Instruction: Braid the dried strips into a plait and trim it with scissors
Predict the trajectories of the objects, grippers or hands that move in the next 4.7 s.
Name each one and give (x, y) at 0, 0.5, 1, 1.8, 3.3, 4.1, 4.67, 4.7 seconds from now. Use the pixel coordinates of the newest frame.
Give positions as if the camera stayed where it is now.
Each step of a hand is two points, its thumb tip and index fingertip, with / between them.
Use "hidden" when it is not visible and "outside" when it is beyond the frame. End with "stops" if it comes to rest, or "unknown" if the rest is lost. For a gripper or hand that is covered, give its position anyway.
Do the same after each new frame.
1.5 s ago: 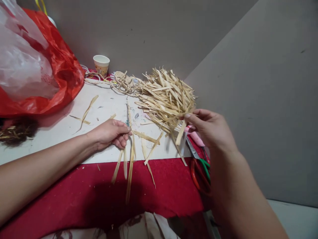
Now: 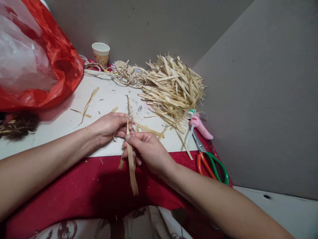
dried strip: (131, 163) (127, 162) (110, 154) (110, 155) (109, 150) (110, 153) hidden hidden
left hand: (131, 122)/(132, 123) (134, 122)/(128, 123) (134, 124)/(130, 127) (133, 122)/(131, 128) (133, 124)/(132, 127) (131, 125)/(134, 130) (132, 128)/(131, 129) (132, 129)/(131, 129)
right hand: (124, 134)/(125, 147) (124, 137)/(124, 152) (132, 132)/(131, 127) (131, 124)/(137, 134) (133, 124)/(134, 134) (135, 126)/(136, 133) (135, 120)/(144, 128) (136, 119)/(144, 127)

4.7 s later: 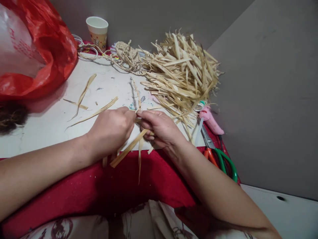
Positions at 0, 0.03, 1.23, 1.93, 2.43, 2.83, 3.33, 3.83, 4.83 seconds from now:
plait of dried strips: (138, 112) (138, 112) (137, 115) (136, 116) (137, 117) (136, 119) (138, 117) (138, 115) (138, 114)
left hand: (132, 122)/(131, 123) (131, 123)/(131, 123) (137, 121)/(137, 125) (138, 120)/(135, 125) (137, 121)/(135, 126) (136, 122)/(134, 128) (140, 120)/(129, 127) (141, 119)/(137, 123) (134, 116)/(133, 123)
right hand: (136, 112)/(145, 121) (136, 112)/(146, 121) (137, 116)/(141, 126) (138, 121)/(141, 129) (138, 122)/(142, 130) (145, 124)/(146, 132) (135, 129)/(138, 141) (163, 104)/(157, 118) (139, 121)/(138, 128)

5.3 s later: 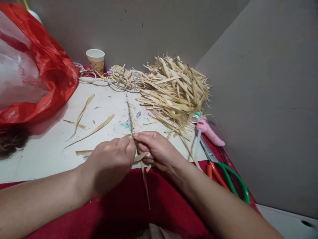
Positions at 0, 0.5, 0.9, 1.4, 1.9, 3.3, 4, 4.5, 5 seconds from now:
plait of dried strips: (133, 131) (132, 134) (132, 133) (130, 136) (131, 136) (133, 132) (132, 129) (130, 133) (127, 137)
left hand: (127, 148)/(130, 149) (139, 189)/(130, 206) (132, 139)/(134, 134) (131, 140)/(128, 146) (134, 141)/(129, 147) (138, 140)/(132, 142) (134, 140)/(127, 145) (131, 139)/(128, 143) (128, 141)/(124, 144)
right hand: (132, 134)/(146, 148) (133, 137)/(136, 146) (132, 137)/(136, 146) (131, 139)/(138, 148) (133, 144)/(140, 151) (132, 129)/(135, 139) (131, 126)/(136, 133) (209, 92)/(204, 93) (205, 115)/(200, 116)

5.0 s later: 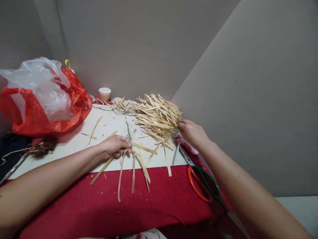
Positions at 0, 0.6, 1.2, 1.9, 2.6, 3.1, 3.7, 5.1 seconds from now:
dried strip: (171, 129) (147, 155) (144, 165) (133, 169) (129, 168) (127, 164) (150, 169) hidden
right hand: (180, 131)/(178, 132) (142, 146)/(145, 156) (137, 153)/(141, 164) (134, 152)/(133, 159) (132, 150)/(130, 156) (131, 148)/(128, 154) (157, 150)/(156, 150) (133, 144)/(135, 152)

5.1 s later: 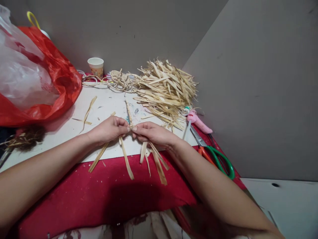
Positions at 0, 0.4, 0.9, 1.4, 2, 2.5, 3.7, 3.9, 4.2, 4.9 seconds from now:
plait of dried strips: (131, 126) (132, 128) (135, 125) (138, 125) (134, 125) stops
left hand: (133, 130)/(131, 135) (131, 132)/(133, 134) (133, 136)/(132, 138) (143, 140)/(136, 150) (133, 128)/(135, 134) (136, 128)/(133, 135) (137, 129)/(129, 135) (140, 128)/(132, 136) (138, 129)/(133, 135) (137, 129)/(133, 134)
right hand: (131, 128)/(135, 137) (132, 129)/(142, 136) (134, 127)/(140, 133) (137, 125)/(143, 133) (136, 127)/(138, 134) (135, 131)/(137, 137) (139, 137)/(141, 142) (144, 139)/(142, 145) (131, 153)/(140, 160) (151, 130)/(149, 130)

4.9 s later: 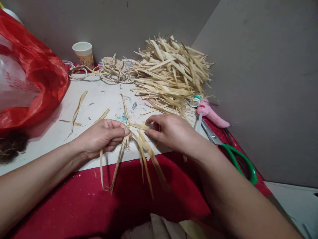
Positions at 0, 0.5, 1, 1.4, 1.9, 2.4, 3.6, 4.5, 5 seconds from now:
dried strip: (143, 127) (157, 133) (180, 111) (150, 147) (146, 146) (159, 156) (162, 156) (162, 155) hidden
left hand: (131, 132)/(127, 139) (131, 131)/(126, 143) (130, 132)/(126, 141) (130, 130)/(126, 138) (131, 130)/(126, 138) (133, 129)/(130, 140) (131, 134)/(127, 143) (131, 135)/(128, 144) (128, 137)/(122, 147)
right hand: (150, 130)/(148, 129) (152, 129)/(149, 120) (179, 105)/(183, 110) (141, 141)/(150, 142) (135, 138)/(134, 140) (134, 136)/(132, 130) (130, 136)/(134, 135) (129, 135)/(135, 142) (135, 136)/(142, 142)

